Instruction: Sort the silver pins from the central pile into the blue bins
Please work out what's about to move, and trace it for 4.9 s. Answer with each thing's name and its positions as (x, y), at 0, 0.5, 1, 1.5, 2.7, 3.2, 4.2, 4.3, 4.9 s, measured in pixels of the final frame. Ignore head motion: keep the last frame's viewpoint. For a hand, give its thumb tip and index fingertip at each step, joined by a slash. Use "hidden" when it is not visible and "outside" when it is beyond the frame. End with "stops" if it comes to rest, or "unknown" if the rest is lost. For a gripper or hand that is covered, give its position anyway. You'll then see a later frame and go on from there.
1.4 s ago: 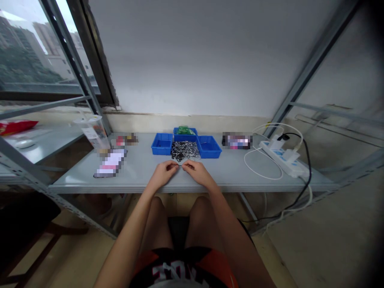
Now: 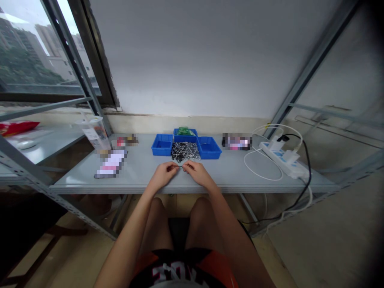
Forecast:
small silver pins: (181, 166) (163, 142) hidden hidden hidden hidden hidden hidden hidden
small silver pins: hidden hidden (179, 158) (181, 163) (182, 166) stops
left hand: (179, 168)/(181, 169) (165, 145)/(162, 139) (178, 161)/(179, 160) (178, 165)/(179, 167) (178, 167)/(180, 167) (180, 168)/(181, 168) (180, 172)/(181, 172) stops

